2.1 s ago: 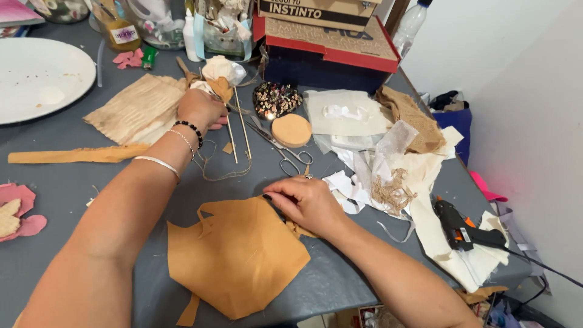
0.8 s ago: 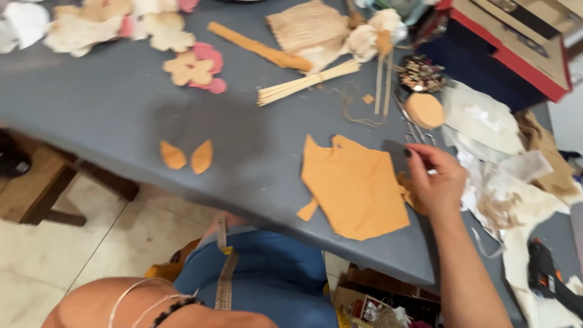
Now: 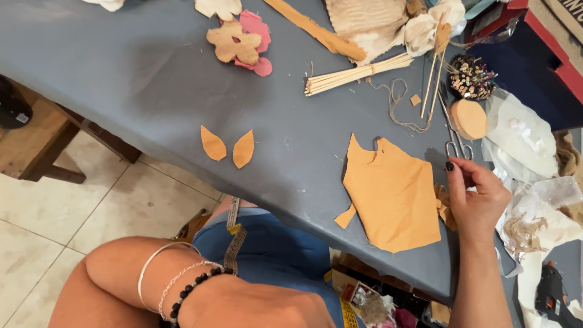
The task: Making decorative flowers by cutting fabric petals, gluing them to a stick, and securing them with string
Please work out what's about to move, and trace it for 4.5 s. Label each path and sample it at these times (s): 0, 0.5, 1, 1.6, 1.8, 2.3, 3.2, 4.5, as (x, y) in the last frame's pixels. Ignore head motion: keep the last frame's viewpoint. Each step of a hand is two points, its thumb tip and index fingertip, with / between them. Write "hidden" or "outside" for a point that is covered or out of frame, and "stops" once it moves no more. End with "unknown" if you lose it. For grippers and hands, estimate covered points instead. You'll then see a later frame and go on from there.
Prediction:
tan fabric flower cutout: (234, 42) (242, 50) (216, 3) (293, 16) (343, 153) (321, 190) (313, 177) (313, 177)
right hand: (457, 167)/(453, 163) (457, 172)/(460, 163) (445, 180)/(445, 169) (426, 186)/(426, 165) (404, 166)/(407, 136) (390, 273)/(391, 234) (424, 257)/(432, 249) (430, 251)/(444, 245)

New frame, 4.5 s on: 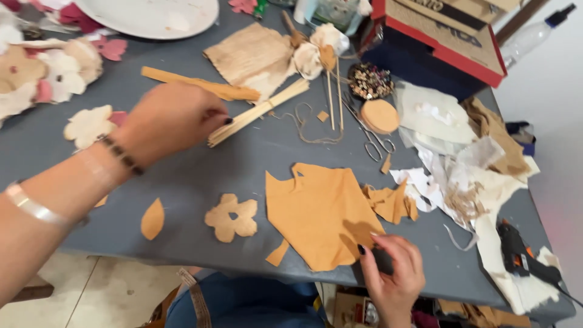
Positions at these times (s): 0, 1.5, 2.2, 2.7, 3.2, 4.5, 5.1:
bundle of wooden skewers: (259, 111) (267, 158) (219, 99) hidden hidden hidden (228, 46)
single wooden skewer: hidden hidden (352, 100) (334, 111) (276, 274) (371, 287) (286, 302)
left hand: (221, 120)/(204, 127) (198, 161)/(225, 153) (182, 113)/(181, 101) (226, 77)/(208, 79) (176, 299)/(187, 288) (234, 307)/(230, 315) (276, 309)/(271, 317)
right hand: (368, 248)/(377, 238) (334, 157)/(332, 157) (420, 125)/(413, 122) (400, 128)/(394, 127) (360, 272)/(362, 272) (362, 307)/(349, 295) (287, 305)/(286, 300)

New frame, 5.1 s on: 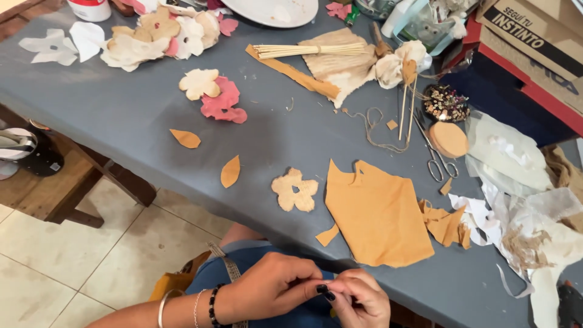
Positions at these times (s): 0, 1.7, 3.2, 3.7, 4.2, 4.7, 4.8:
single wooden skewer: (330, 284) outside hidden hidden outside stops
small orange fabric scrap: (449, 226) (449, 226) (456, 211) (491, 205) (575, 163) (500, 186) (486, 193)
left hand: (323, 286)/(314, 293) (383, 167)/(382, 152) (407, 226)/(408, 212) (449, 204)/(459, 210) (424, 197)/(454, 192) (483, 179)/(484, 180) (472, 188)/(478, 188)
right hand: (328, 289)/(328, 284) outside/(517, 314) (501, 216)/(503, 208) (465, 211)/(476, 184) (565, 187)/(554, 179) (495, 208)/(488, 191) (495, 218)/(484, 195)

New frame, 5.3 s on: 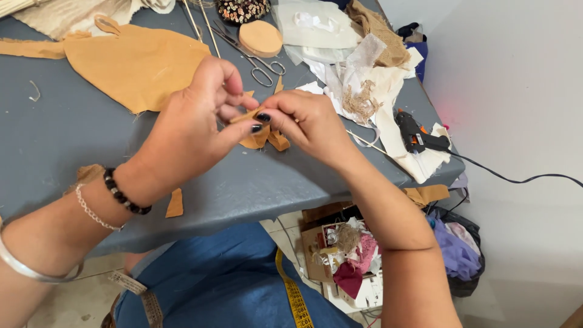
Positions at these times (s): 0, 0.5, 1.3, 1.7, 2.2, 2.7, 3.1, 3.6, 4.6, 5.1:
small orange fabric scrap: (250, 121) (226, 102) (255, 77) (287, 98) (289, 99) (264, 74) (253, 81) (259, 106) (242, 248) (244, 257)
metal scissors: (251, 59) (249, 55) (314, 115) (305, 122) (308, 128) (326, 115) (302, 137) (299, 123) (292, 114) (292, 114)
left hand: (258, 126)/(234, 97) (193, 107)/(232, 100) (221, 69)/(270, 73) (251, 98)/(302, 105) (260, 96)/(300, 102) (245, 83)/(265, 77) (248, 83)/(266, 56) (248, 108)/(274, 89) (243, 250)/(232, 243) (241, 258)/(238, 250)
right hand: (265, 111)/(262, 112) (272, 77)/(266, 65) (315, 148)/(339, 116) (306, 153)/(336, 131) (311, 156)/(343, 133) (332, 148)/(324, 152) (313, 161)/(300, 173) (302, 159)/(308, 174) (254, 250)/(251, 248) (259, 252)/(253, 243)

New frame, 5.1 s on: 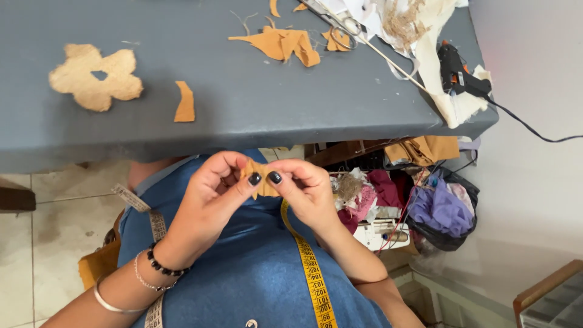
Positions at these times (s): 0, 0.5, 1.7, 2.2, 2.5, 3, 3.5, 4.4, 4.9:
single wooden skewer: (387, 60) (387, 60) (468, 9) (449, 66) (412, 88) (307, 148) (300, 159) (405, 115) (343, 33)
small orange fabric scrap: (261, 178) (283, 194) (278, 183) (310, 151) (329, 132) (309, 113) (298, 115) (388, 98) (370, 110)
left hand: (256, 180)/(253, 172) (274, 191)/(276, 178) (273, 177)/(280, 172) (302, 148)/(310, 134) (325, 127)/(329, 113) (305, 108)/(314, 94) (298, 119)/(300, 108) (386, 94)/(393, 81) (365, 102)/(377, 98)
right hand: (275, 177)/(268, 167) (301, 188)/(292, 180) (488, 16)/outside (441, 96)/(442, 73) (406, 118)/(402, 97) (324, 183)/(319, 171) (317, 190)/(313, 169) (418, 125)/(413, 117) (430, 43)/(425, 13)

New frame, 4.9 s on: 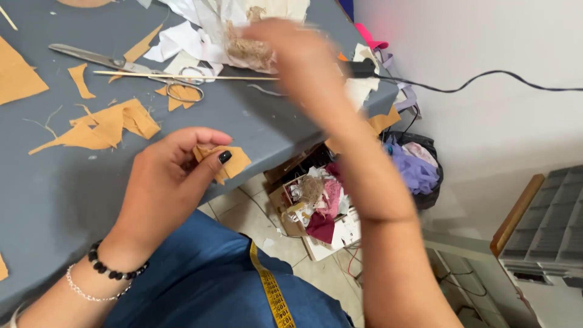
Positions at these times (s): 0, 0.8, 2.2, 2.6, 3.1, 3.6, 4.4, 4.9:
small orange fabric scrap: (228, 162) (312, 113) (392, 138) (387, 147) (373, 129) (357, 125) (364, 149) (367, 164)
black hot glue gun: (357, 67) (457, 7) (469, 132) (465, 133) (459, 134) (397, 169) (429, 146) (433, 151)
left hand: (217, 156)/(231, 146) (302, 99)/(307, 95) (381, 138)/(360, 124) (357, 156)/(370, 180) (356, 138)/(381, 121) (338, 138)/(368, 114) (353, 160)/(377, 145) (356, 165)/(355, 145)
right hand: (274, 59)/(245, 36) (448, 28)/outside (412, 144)/(417, 143) (408, 147)/(410, 147) (413, 148)/(406, 144) (388, 191)/(378, 163) (387, 161)/(385, 138) (379, 161)/(391, 139)

